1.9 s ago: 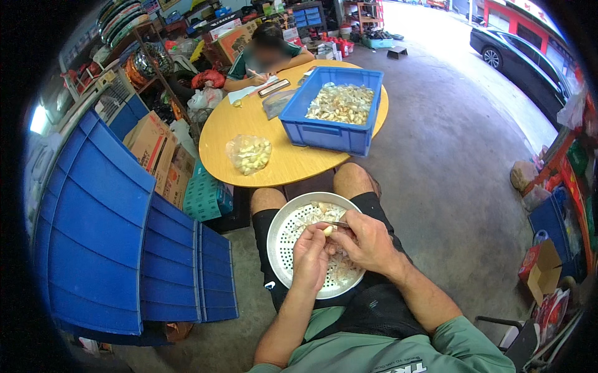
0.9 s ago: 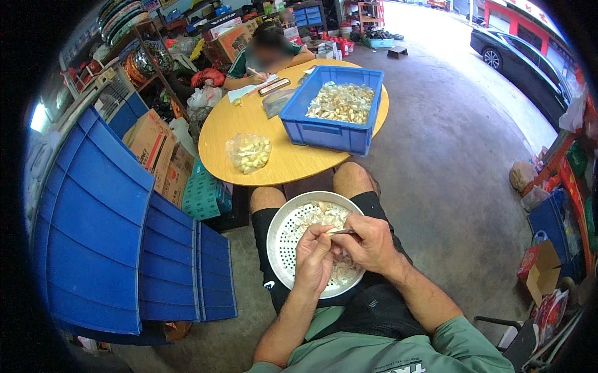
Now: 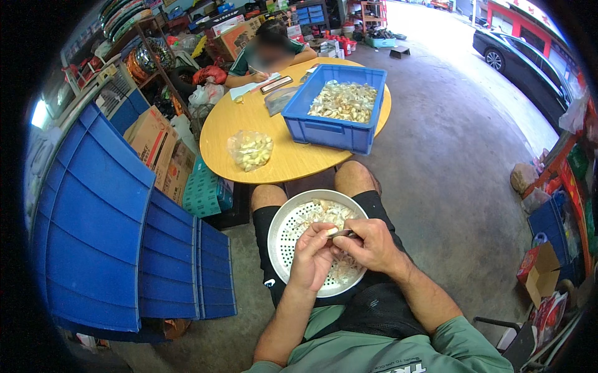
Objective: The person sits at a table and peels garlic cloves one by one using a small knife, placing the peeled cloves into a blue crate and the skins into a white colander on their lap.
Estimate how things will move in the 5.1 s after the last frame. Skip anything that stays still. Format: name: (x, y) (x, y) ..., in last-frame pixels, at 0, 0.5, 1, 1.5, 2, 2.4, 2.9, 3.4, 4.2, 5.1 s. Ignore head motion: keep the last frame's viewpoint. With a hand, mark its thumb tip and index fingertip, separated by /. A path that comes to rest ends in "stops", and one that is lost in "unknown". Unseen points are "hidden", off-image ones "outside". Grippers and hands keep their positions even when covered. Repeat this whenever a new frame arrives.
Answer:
small paring knife: (345, 233) (344, 237) (344, 220) (344, 227) (342, 228) (343, 222) (344, 231) (344, 222) (345, 230) (345, 231)
garlic clove: (332, 231) (311, 224) (321, 225) (329, 229) (319, 226) (324, 228) (327, 226) (328, 227) stops
left hand: (323, 231)/(329, 224) (301, 221)/(312, 211) (314, 226)/(320, 214) (327, 232)/(327, 221) (313, 227)/(318, 216) (316, 228)/(319, 219) (320, 228)/(323, 220) (325, 230)/(326, 222) (326, 230)/(330, 226) (322, 230)/(328, 228)
right hand: (337, 242)/(346, 237) (335, 245)/(345, 239) (342, 231)/(353, 225) (336, 234)/(349, 231) (335, 236)/(348, 234) (335, 236)/(349, 229) (336, 236)/(349, 235) (337, 234)/(349, 225) (337, 236)/(351, 231) (336, 239)/(350, 234)

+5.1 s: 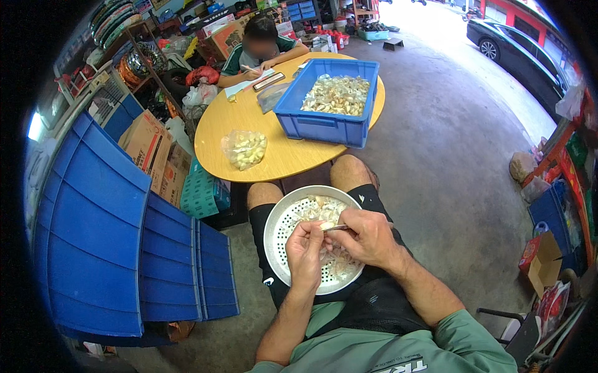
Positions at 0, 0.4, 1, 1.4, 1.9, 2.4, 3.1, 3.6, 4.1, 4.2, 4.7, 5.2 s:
small paring knife: (341, 227) (342, 218) (342, 221) (345, 215) (339, 220) (338, 222) (344, 217) (346, 221) (344, 214) (343, 214) stops
garlic clove: (327, 226) (323, 223) (327, 224) (315, 221) (326, 224) (323, 223) (311, 223) (249, 163) hidden hidden hidden hidden
left hand: (317, 226)/(324, 224) (315, 225)/(319, 219) (326, 228)/(323, 219) (302, 222)/(312, 220) (326, 228)/(323, 222) (319, 225)/(317, 220) (301, 223)/(305, 217) (250, 163)/(251, 161) (238, 146)/(239, 144) (236, 148)/(240, 146) (269, 113)/(272, 111) (323, 133)/(321, 139)
right hand: (332, 235)/(346, 230) (337, 228)/(347, 221) (335, 230)/(347, 224) (340, 222)/(348, 219) (336, 230)/(344, 224) (333, 232)/(343, 226) (337, 222)/(347, 220) (339, 225)/(350, 224) (337, 222)/(346, 218) (336, 221)/(345, 217) stops

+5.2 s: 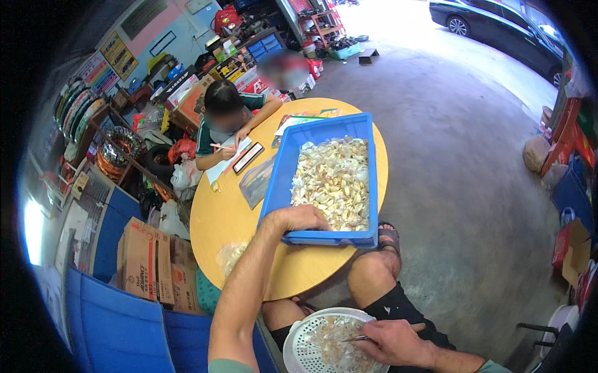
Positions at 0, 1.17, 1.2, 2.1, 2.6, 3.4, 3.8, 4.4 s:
small paring knife: (362, 338) (360, 337) (360, 337) (376, 327) (355, 355) (357, 353) (359, 352) (352, 356)
garlic clove: hidden hidden hidden (304, 304) (345, 353) (346, 354) (345, 350) (340, 354)
left hand: (325, 229)/(324, 233) (341, 218)/(342, 211) (341, 217)/(342, 211) (305, 305)/(307, 294) (346, 359)/(346, 349) (349, 358)/(348, 350) (336, 354)/(342, 343) (336, 358)/(340, 346)
right hand: (357, 347)/(365, 338) (357, 346)/(365, 336) (357, 346)/(365, 336) (379, 335)/(384, 329) (350, 365)/(362, 353) (354, 359)/(363, 354) (357, 356)/(364, 353) (357, 359)/(349, 353)

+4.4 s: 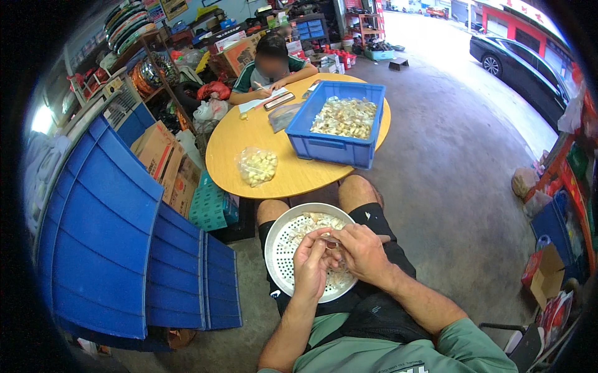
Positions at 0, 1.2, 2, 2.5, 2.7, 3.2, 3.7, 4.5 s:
garlic clove: (326, 237) (331, 244) (330, 242) (329, 245) (329, 249) (311, 239) (319, 244) (324, 249)
left hand: (322, 239)/(328, 229) (328, 243)/(331, 236) (320, 244)/(326, 233) (332, 250)/(333, 238) (332, 250)/(330, 243) (309, 239)/(315, 234) (318, 245)/(322, 240) (320, 246)/(330, 244)
right hand: (339, 248)/(335, 233) (338, 250)/(340, 241) (338, 245)/(337, 235) (337, 244)/(341, 240) (337, 242)/(342, 240) (344, 239)/(343, 234) (341, 239)/(347, 232) (332, 251)/(344, 246)

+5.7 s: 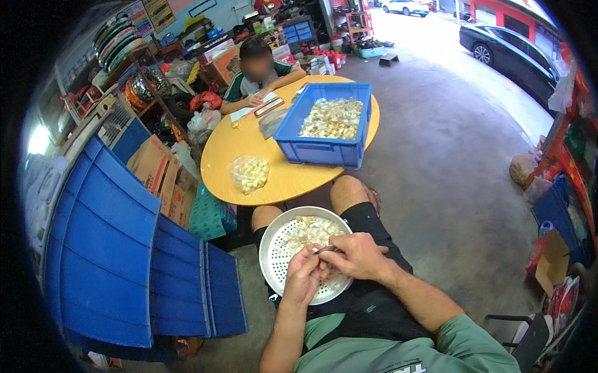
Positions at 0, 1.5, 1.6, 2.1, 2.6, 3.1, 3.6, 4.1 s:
garlic clove: (315, 251) (313, 246) (315, 246) (318, 247) (319, 245) (305, 245) (318, 247) (319, 254)
left hand: (315, 253)/(320, 246) (314, 248)/(317, 239) (314, 249)/(319, 239) (314, 250)/(325, 240) (316, 248)/(327, 238) (301, 242)/(312, 235) (313, 248)/(321, 240) (314, 250)/(326, 245)
right hand: (324, 258)/(331, 249) (331, 245)/(340, 241) (326, 248)/(337, 242) (325, 249)/(336, 245) (326, 248)/(338, 246) (326, 256)/(336, 250) stops

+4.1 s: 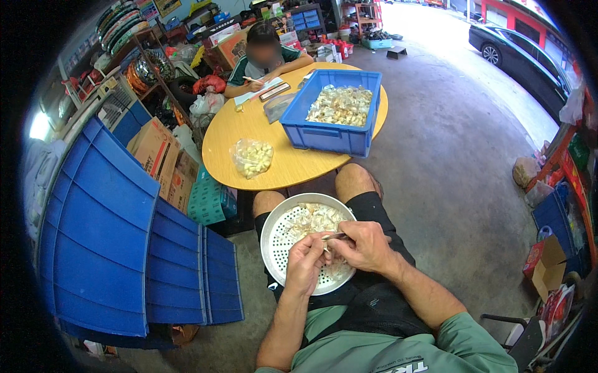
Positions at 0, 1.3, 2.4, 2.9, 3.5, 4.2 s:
garlic clove: (323, 242) (319, 238) (314, 234) (318, 235) (319, 237) (313, 233)
left hand: (318, 239)/(331, 234) (314, 235)/(328, 234) (310, 233)/(317, 225) (314, 236)/(317, 225) (317, 239)/(319, 230) (310, 236)/(310, 224)

